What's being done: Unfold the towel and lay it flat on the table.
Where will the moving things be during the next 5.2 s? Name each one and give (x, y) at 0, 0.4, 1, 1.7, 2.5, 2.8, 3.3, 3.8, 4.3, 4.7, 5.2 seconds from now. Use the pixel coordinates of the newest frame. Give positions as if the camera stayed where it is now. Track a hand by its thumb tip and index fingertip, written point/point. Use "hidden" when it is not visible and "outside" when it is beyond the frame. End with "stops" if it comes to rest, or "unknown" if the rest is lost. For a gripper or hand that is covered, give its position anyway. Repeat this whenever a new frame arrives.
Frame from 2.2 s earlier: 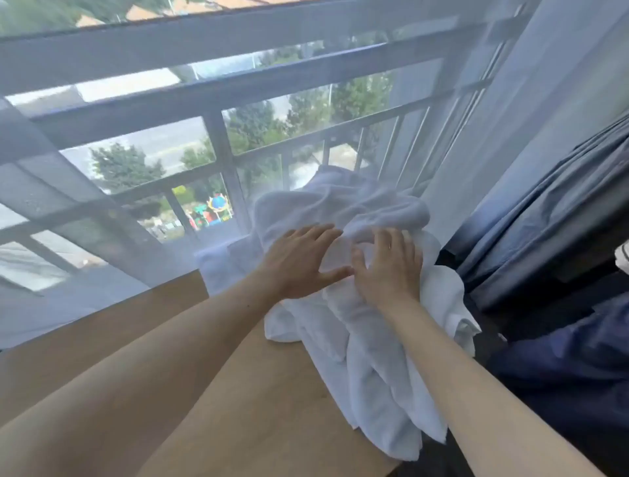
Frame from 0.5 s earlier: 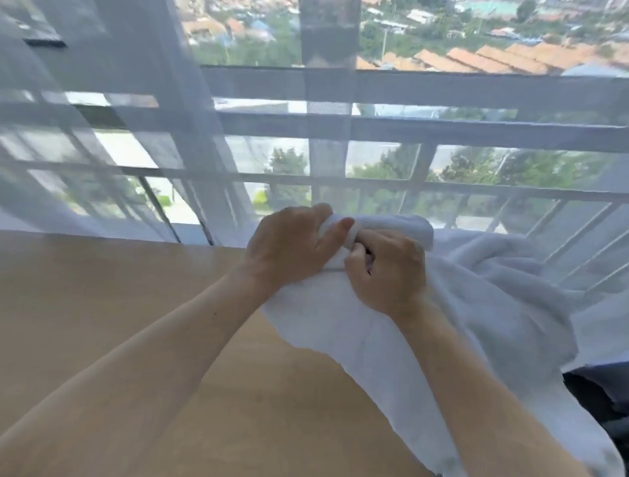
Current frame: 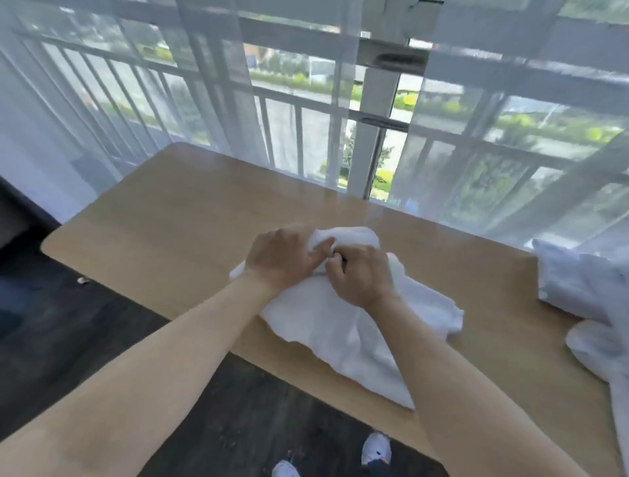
white towel: (352, 315) (327, 286) (330, 277) (266, 238) (253, 245) (252, 246) (252, 245) (256, 237) (258, 238) (284, 241) (302, 236)
left hand: (330, 239)/(304, 246) (273, 231)/(255, 235) (262, 217)/(272, 241) (246, 189)/(268, 227) (194, 177)/(214, 198) (205, 207)/(215, 206) (206, 198)/(224, 224) (249, 191)/(259, 212) (259, 194)/(269, 203) (259, 187)/(271, 195) (263, 190)/(263, 214)
right hand: (338, 253)/(341, 271) (277, 242)/(285, 258) (270, 237)/(279, 241) (249, 197)/(274, 201) (231, 224)/(253, 208) (240, 225)/(263, 212) (242, 230)/(267, 226) (248, 227)/(254, 223) (290, 204)/(297, 198) (300, 187)/(287, 211) (300, 168)/(293, 213)

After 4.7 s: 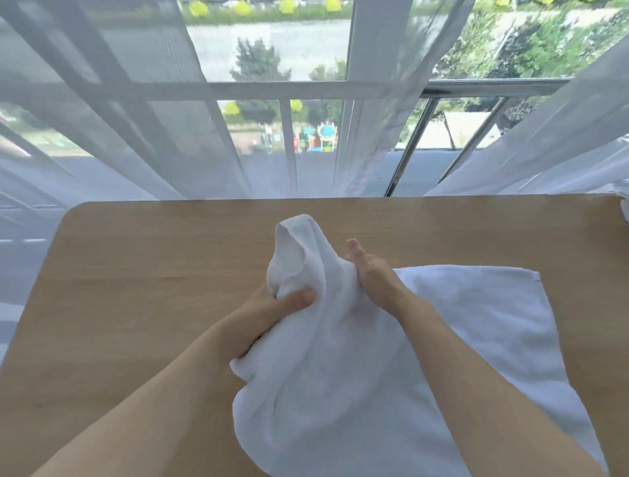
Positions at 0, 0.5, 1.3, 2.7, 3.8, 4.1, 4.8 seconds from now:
white towel: (398, 359) (412, 330) (392, 337) (332, 334) (275, 371) (271, 375) (258, 362)
left hand: (319, 292)/(321, 278) (321, 289)/(323, 312) (336, 294)/(320, 286) (193, 290)/(169, 292) (121, 424)/(104, 460) (120, 428)/(115, 461) (125, 415)/(101, 432)
right hand: (350, 239)/(334, 274) (355, 220)/(355, 283) (341, 242)/(354, 281) (254, 269)/(251, 258) (200, 273)/(223, 267) (192, 271)/(222, 262) (176, 271)/(194, 243)

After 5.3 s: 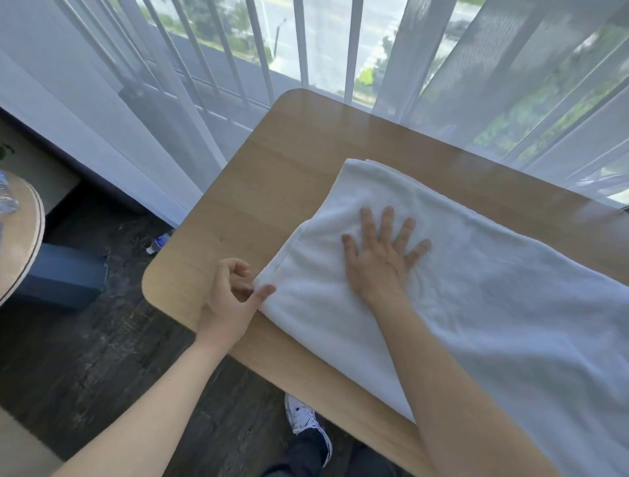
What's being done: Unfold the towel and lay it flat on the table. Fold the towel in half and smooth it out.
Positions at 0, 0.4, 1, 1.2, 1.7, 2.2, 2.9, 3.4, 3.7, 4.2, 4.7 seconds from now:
white towel: (462, 315) (450, 330) (456, 339) (464, 344) (511, 354) (499, 350) (492, 332) (495, 338) (493, 337) (499, 343) (505, 354)
left hand: (275, 285)/(251, 271) (263, 304)/(255, 305) (249, 299)/(247, 294) (310, 312)/(321, 293) (345, 262)/(332, 226) (373, 194)/(365, 200) (375, 158)/(373, 165) (353, 207)/(336, 221) (348, 194)/(335, 206) (315, 267)/(311, 266) (332, 248)/(326, 253)
right hand: (350, 235)/(371, 208) (294, 281)/(271, 253) (325, 299)/(348, 267) (349, 291)/(363, 260) (423, 334)/(441, 300) (421, 334)/(436, 302) (420, 334)/(437, 300) (419, 334)/(441, 301) (422, 336)/(450, 305) stops

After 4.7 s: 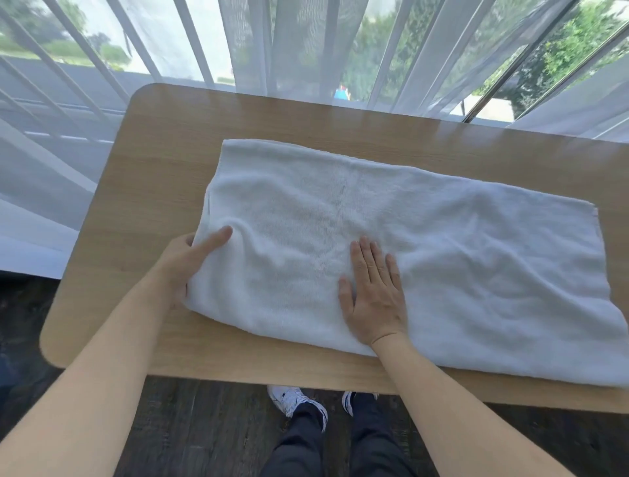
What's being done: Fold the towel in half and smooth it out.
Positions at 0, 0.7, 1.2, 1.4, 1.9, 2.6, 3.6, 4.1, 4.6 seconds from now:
white towel: (408, 266) (399, 266) (396, 259) (392, 255) (401, 258) (396, 268) (377, 270) (388, 271) (406, 266)
left hand: (234, 234)/(236, 241) (204, 178)/(213, 211) (233, 154)/(216, 169) (217, 159)/(197, 172) (224, 234)/(210, 247) (201, 252)/(190, 271) (173, 305)/(160, 320) (171, 305)/(163, 312) (309, 299)/(309, 263)
right hand: (346, 277)/(359, 244) (341, 281)/(361, 244) (343, 281)/(361, 246) (342, 282)/(357, 245) (342, 279)/(358, 243) (344, 278)/(358, 243) (340, 278)/(357, 243) (339, 279)/(353, 241) (366, 282)/(366, 254)

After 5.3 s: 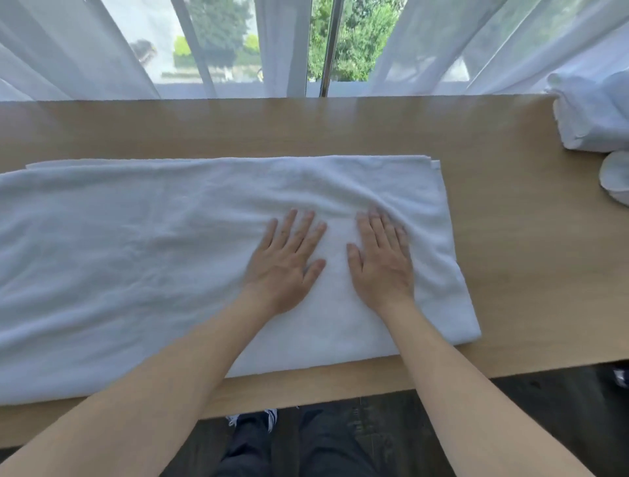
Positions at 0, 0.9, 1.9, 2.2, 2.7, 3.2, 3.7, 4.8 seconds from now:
white towel: (211, 270) (280, 250) (246, 251) stops
left hand: (321, 257)/(319, 219) (412, 155)/(403, 156) (321, 197)/(304, 165) (321, 198)/(305, 164) (315, 198)/(308, 166) (333, 216)/(324, 185) (342, 254)/(329, 212) (260, 293)/(258, 258)
right hand: (355, 245)/(366, 214) (405, 231)/(422, 202) (336, 212)/(331, 186) (400, 163)/(411, 142) (388, 166)/(392, 144) (372, 221)/(381, 192) (393, 228)/(408, 199) (273, 279)/(280, 246)

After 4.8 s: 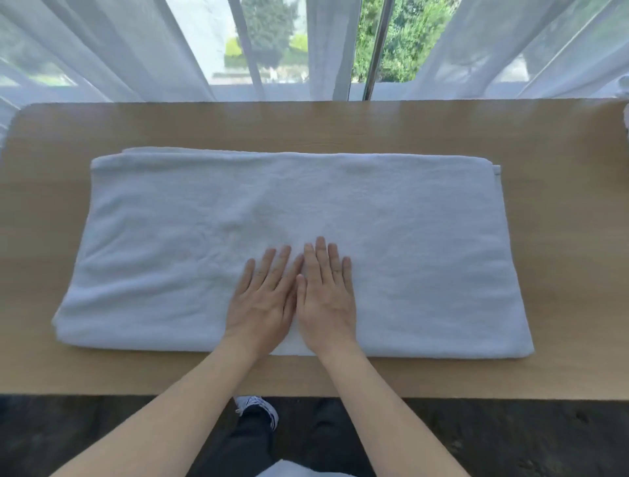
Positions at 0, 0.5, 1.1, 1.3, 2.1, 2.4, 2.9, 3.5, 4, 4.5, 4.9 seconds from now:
white towel: (295, 251) (295, 251) (295, 251) (295, 251) (295, 251) (295, 251) (295, 251) (295, 251) (295, 251) (295, 251) (319, 240)
left hand: (292, 286)/(293, 254) (189, 243)/(181, 207) (173, 169)/(163, 141) (249, 217)/(255, 184) (210, 242)/(210, 208) (138, 268)/(129, 232) (194, 305)/(191, 264) (218, 288)/(220, 252) (277, 258)/(271, 223) (475, 216)/(472, 184) (511, 202)/(492, 157)
right hand: (305, 274)/(314, 244) (242, 270)/(265, 234) (245, 270)/(267, 236) (246, 269)/(269, 235) (254, 270)/(270, 235) (253, 270)/(269, 236) (257, 266)/(268, 235) (256, 267)/(268, 235) (308, 271)/(320, 238) (484, 283)/(507, 270) (495, 275)/(498, 294)

